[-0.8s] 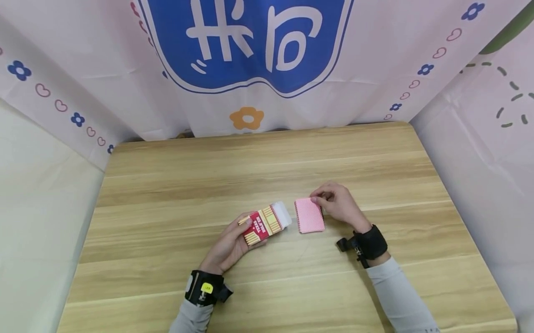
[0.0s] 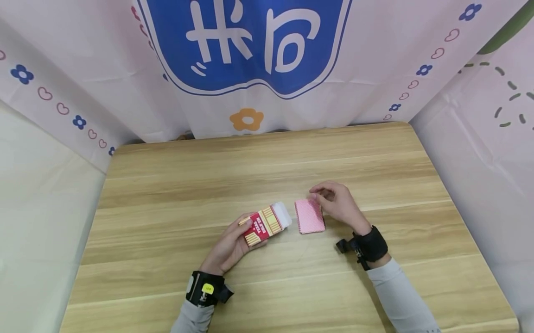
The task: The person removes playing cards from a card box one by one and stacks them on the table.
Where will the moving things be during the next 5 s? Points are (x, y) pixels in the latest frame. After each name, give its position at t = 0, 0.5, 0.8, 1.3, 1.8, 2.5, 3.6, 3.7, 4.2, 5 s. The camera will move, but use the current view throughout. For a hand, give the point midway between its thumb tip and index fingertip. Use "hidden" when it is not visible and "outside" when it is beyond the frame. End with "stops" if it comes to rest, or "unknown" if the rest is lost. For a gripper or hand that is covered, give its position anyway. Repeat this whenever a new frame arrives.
pink-backed playing card: hidden hidden hidden hidden hidden (283, 216) (287, 208) (288, 207) (301, 203) (311, 212)
right hand: (304, 195) (291, 201) (282, 210) (275, 221) (276, 223) (282, 215) (296, 204) (297, 202) (306, 194) (310, 197)

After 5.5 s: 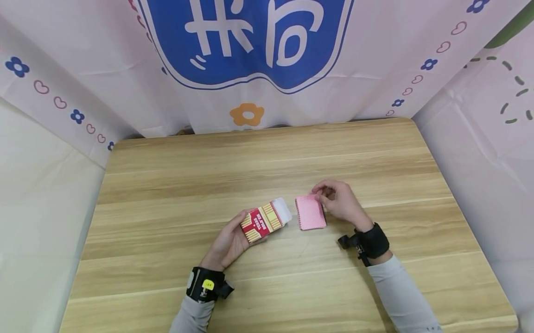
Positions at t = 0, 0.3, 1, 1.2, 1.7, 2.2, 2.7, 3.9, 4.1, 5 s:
pink-backed playing card: hidden hidden hidden hidden hidden hidden hidden (282, 218) (284, 217) (290, 208)
right hand: (307, 195) (308, 194) (308, 195) (308, 196) (307, 195) (296, 198) (277, 215) (277, 218) (279, 217) (295, 203)

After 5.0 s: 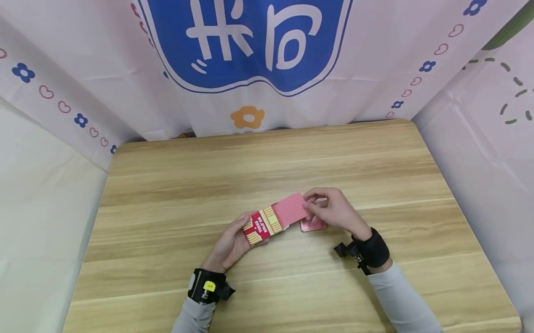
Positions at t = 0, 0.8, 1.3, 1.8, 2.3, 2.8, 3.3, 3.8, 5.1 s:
pink-backed playing card: (290, 209) (306, 202) (312, 205) (310, 210) (310, 210) (312, 211) (311, 212) (312, 202) (312, 202)
right hand: (295, 204) (310, 192) (312, 191) (309, 196) (308, 196) (307, 196) (308, 196) (304, 195) (277, 225)

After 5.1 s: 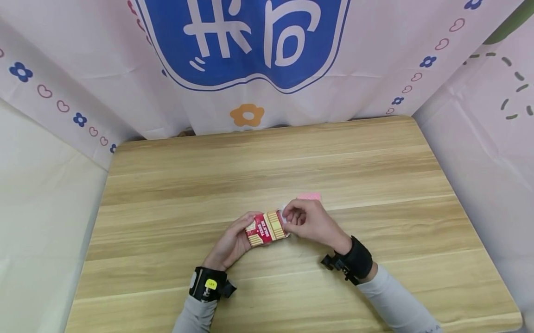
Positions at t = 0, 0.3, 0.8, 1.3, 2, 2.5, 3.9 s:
pink-backed playing card: hidden hidden (284, 217) (287, 212) (294, 204) (311, 206) (313, 210)
right hand: (277, 223) (277, 223) (280, 220) (287, 212) (300, 201) (309, 192) (309, 194)

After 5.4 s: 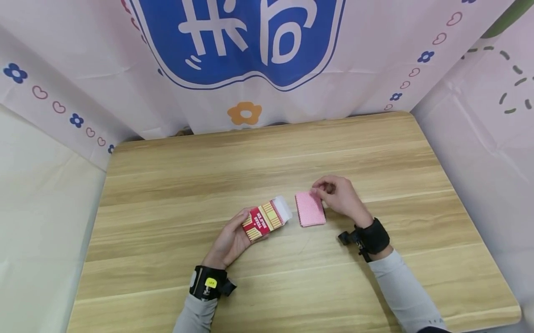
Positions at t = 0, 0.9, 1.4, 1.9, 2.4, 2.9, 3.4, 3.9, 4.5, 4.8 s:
pink-backed playing card: hidden hidden hidden hidden (281, 215) (283, 210) (287, 205) (292, 200) (303, 196) (309, 199)
right hand: (306, 190) (276, 211) (274, 218) (275, 220) (278, 218) (282, 212) (291, 202) (299, 195) (307, 186) (309, 186)

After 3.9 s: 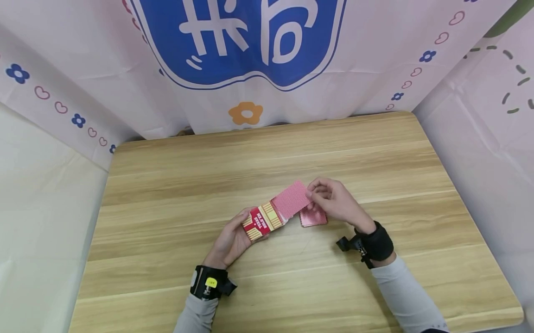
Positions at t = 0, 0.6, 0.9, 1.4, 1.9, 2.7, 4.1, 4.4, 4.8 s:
pink-backed playing card: (293, 200) (304, 196) (309, 200) (311, 206) stops
right hand: (300, 195) (308, 186) (310, 186) (309, 191) (308, 191) (308, 193) (298, 187) (287, 197) (278, 208)

